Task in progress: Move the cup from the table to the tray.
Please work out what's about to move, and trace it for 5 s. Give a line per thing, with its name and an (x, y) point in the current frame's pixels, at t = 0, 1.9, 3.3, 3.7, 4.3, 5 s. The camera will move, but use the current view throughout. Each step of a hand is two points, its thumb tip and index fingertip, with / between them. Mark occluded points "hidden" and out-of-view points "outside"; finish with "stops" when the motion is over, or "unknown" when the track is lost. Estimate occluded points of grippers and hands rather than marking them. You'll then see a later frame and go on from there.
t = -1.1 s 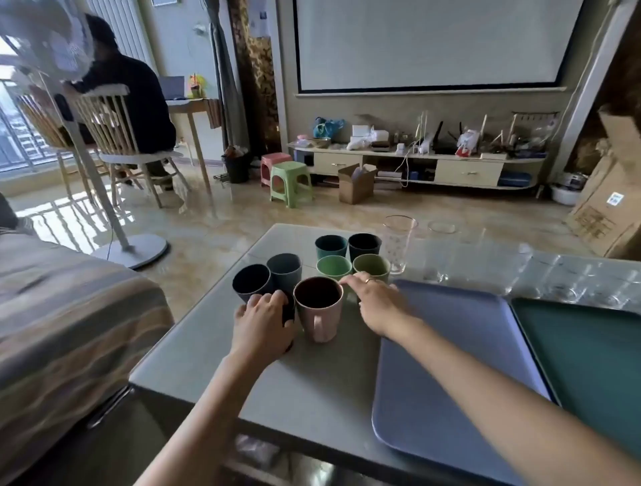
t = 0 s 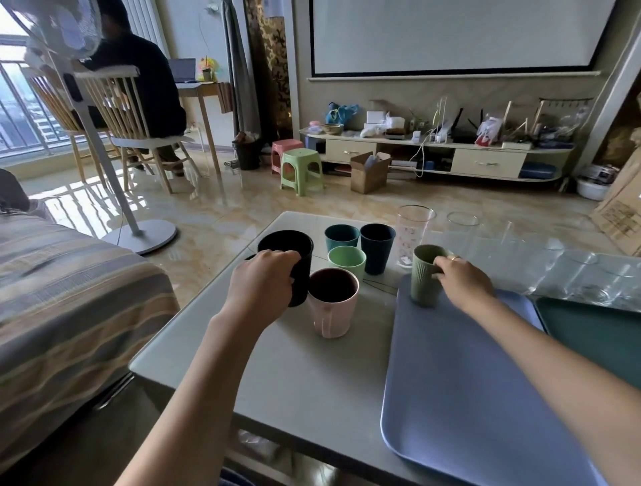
olive green ribbed cup: (428, 275) (431, 260) stops
black cup: (287, 265) (431, 300) (437, 287) stops
dark gray ribbed cup: hidden (268, 282) (436, 337) stops
gray-blue ribbed cup: (294, 269) (294, 269) (294, 269) (294, 269) (294, 269) (270, 268)
light green cup: (347, 262) (347, 262) (347, 262) (347, 262) (347, 262) (366, 246)
left hand: (285, 271)/(289, 269) (257, 299)/(258, 292) (366, 327)/(372, 331) (329, 301)/(344, 295) (265, 276)/(285, 251) (259, 270)/(257, 275)
right hand: (438, 270)/(442, 273) (439, 340)/(463, 302) (417, 371)/(445, 341) (476, 367)/(464, 328) (410, 254)/(385, 242) (385, 248)/(374, 249)

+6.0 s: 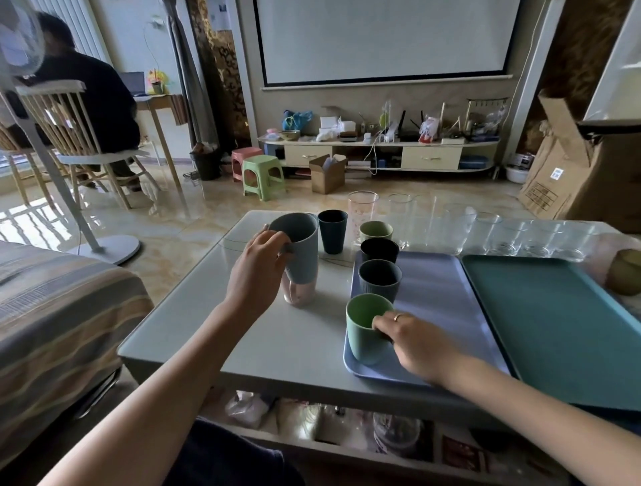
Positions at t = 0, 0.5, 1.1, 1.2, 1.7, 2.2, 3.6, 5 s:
gray-blue ribbed cup: (297, 246) (314, 249) (374, 210) (398, 204) (414, 240) (415, 240) (414, 233) (414, 233)
teal cup: (303, 223) (303, 223) (303, 223) (303, 223) (305, 229) (306, 216) (423, 265) hidden
pink mug: (298, 290) (298, 290) (298, 290) (298, 290) (298, 290) (298, 290) (298, 290) (271, 256)
left hand: (286, 251)/(286, 247) (302, 252)/(301, 246) (332, 225)/(336, 189) (309, 217)/(312, 191) (310, 234)/(308, 222) (303, 210)/(302, 211) (304, 237)/(316, 219) (262, 250)/(265, 249)
right hand: (395, 329)/(372, 321) (386, 338)/(366, 294) (364, 239)/(387, 211) (384, 226)/(410, 205) (404, 261)/(423, 244) (409, 258)/(430, 240) (408, 292)/(427, 267) (337, 227)/(336, 225)

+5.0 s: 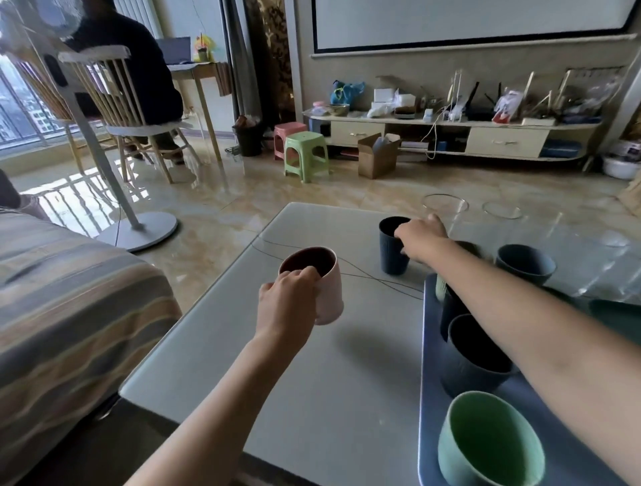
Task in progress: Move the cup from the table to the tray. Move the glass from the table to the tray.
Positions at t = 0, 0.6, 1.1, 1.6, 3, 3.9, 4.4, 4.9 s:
navy ribbed cup: (395, 245) (502, 211) (629, 382) (587, 405) (513, 360) stops
pink mug: (316, 286) (349, 275) (409, 291) (440, 286) (593, 485) (514, 451) stops
lavender-blue tray: (526, 401) (526, 401) (526, 401) (526, 401) (526, 401) (528, 401) (466, 391) (459, 381)
left hand: (305, 282)/(310, 280) (341, 275)/(344, 274) (421, 304)/(425, 296) (458, 298)/(461, 285) (461, 396)/(466, 367) (411, 422)/(401, 429) (358, 423)/(360, 437) (365, 351)/(356, 365)
right hand: (405, 245)/(403, 239) (546, 218)/(536, 210) outside outside/(605, 414) outside/(632, 470) outside outside (604, 329)/(572, 312)

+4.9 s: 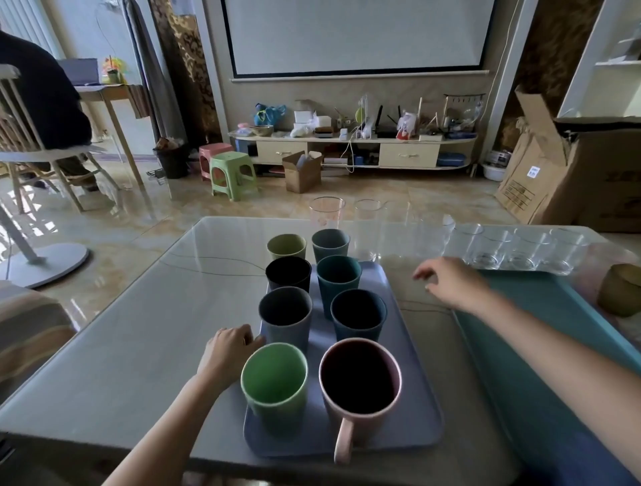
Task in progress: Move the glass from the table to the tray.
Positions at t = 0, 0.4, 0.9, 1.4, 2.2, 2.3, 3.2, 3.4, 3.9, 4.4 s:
clear flared glass: (431, 238) (430, 242) (391, 243) (372, 251) (373, 243) stops
slim clear glass: (398, 227) (398, 227) (398, 227) (398, 227) (412, 228) (428, 227) (378, 259) stops
left hand: (257, 336)/(246, 348) (259, 321)/(254, 327) (257, 322)/(254, 325) (256, 323)/(252, 327) (256, 322)/(253, 326) (256, 322)/(253, 326) (255, 324)/(251, 328) (256, 324)/(252, 326) (257, 321)/(252, 326) (262, 314)/(250, 328)
right hand: (431, 285)/(412, 276) (431, 237)/(437, 234) (400, 239)/(400, 239) (381, 245)/(381, 248) (414, 226)/(421, 222) (428, 228)/(437, 223) (386, 268)/(390, 265) (383, 267)/(386, 259) (342, 209)/(339, 202) (327, 211)/(321, 217)

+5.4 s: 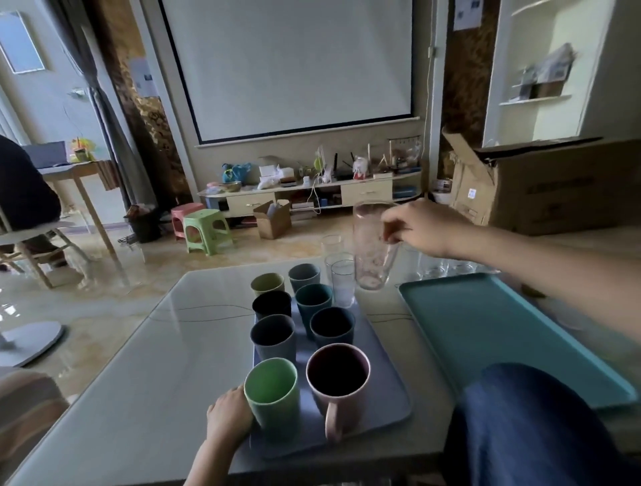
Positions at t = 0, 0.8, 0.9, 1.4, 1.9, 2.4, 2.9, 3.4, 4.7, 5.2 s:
glass with pink flower print: (376, 246) (365, 316) (361, 316) (362, 319) (364, 307) stops
tall clear glass: (332, 248) (332, 248) (332, 248) (332, 248) (332, 248) (332, 248) (344, 250) (398, 255) (389, 365) (380, 359)
left hand: (248, 399)/(250, 393) (249, 398)/(253, 398) (248, 397)/(253, 398) (249, 396)/(253, 397) (258, 389)/(255, 392) (251, 364)/(244, 376) (247, 363)/(242, 378) (251, 372)/(245, 389) (251, 423)/(252, 435) (248, 416)/(250, 423)
right hand: (390, 237)/(386, 243) (388, 303)/(373, 313) (385, 304)/(369, 314) (382, 308)/(372, 317) (369, 275)/(368, 278) (355, 241)/(335, 235) (354, 242)/(354, 252) (406, 240)/(410, 253) (405, 353)/(401, 353) (427, 393)/(433, 398)

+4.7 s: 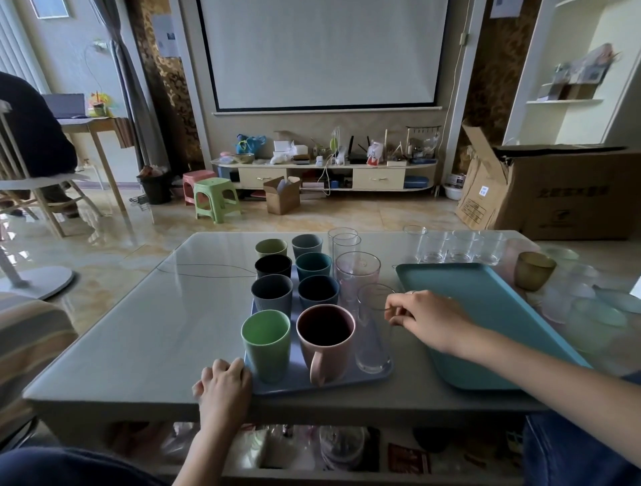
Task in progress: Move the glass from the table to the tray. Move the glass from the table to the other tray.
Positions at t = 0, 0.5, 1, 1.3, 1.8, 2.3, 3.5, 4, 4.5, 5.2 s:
light green cup: (267, 345) (267, 345) (267, 345) (267, 345) (267, 345) (269, 326) (265, 318) stops
tall clear glass: (375, 329) (368, 324) (368, 324) (368, 324) (368, 324) (366, 321) stops
left hand: (243, 365)/(244, 376) (242, 359)/(243, 366) (239, 345)/(241, 349) (239, 344)/(242, 351) (239, 352)/(234, 350) (279, 351)/(255, 335) (221, 315)/(232, 295) (379, 190)/(394, 185) (422, 295)/(409, 279) (416, 296)/(406, 277)
right hand: (390, 317)/(387, 316) (407, 357)/(411, 363) (376, 353)/(379, 363) (378, 353)/(382, 360) (378, 352)/(387, 348) (357, 347)/(372, 308) (449, 327)/(435, 311) (494, 279)/(478, 279) (466, 240)/(453, 233) (425, 230)/(422, 228)

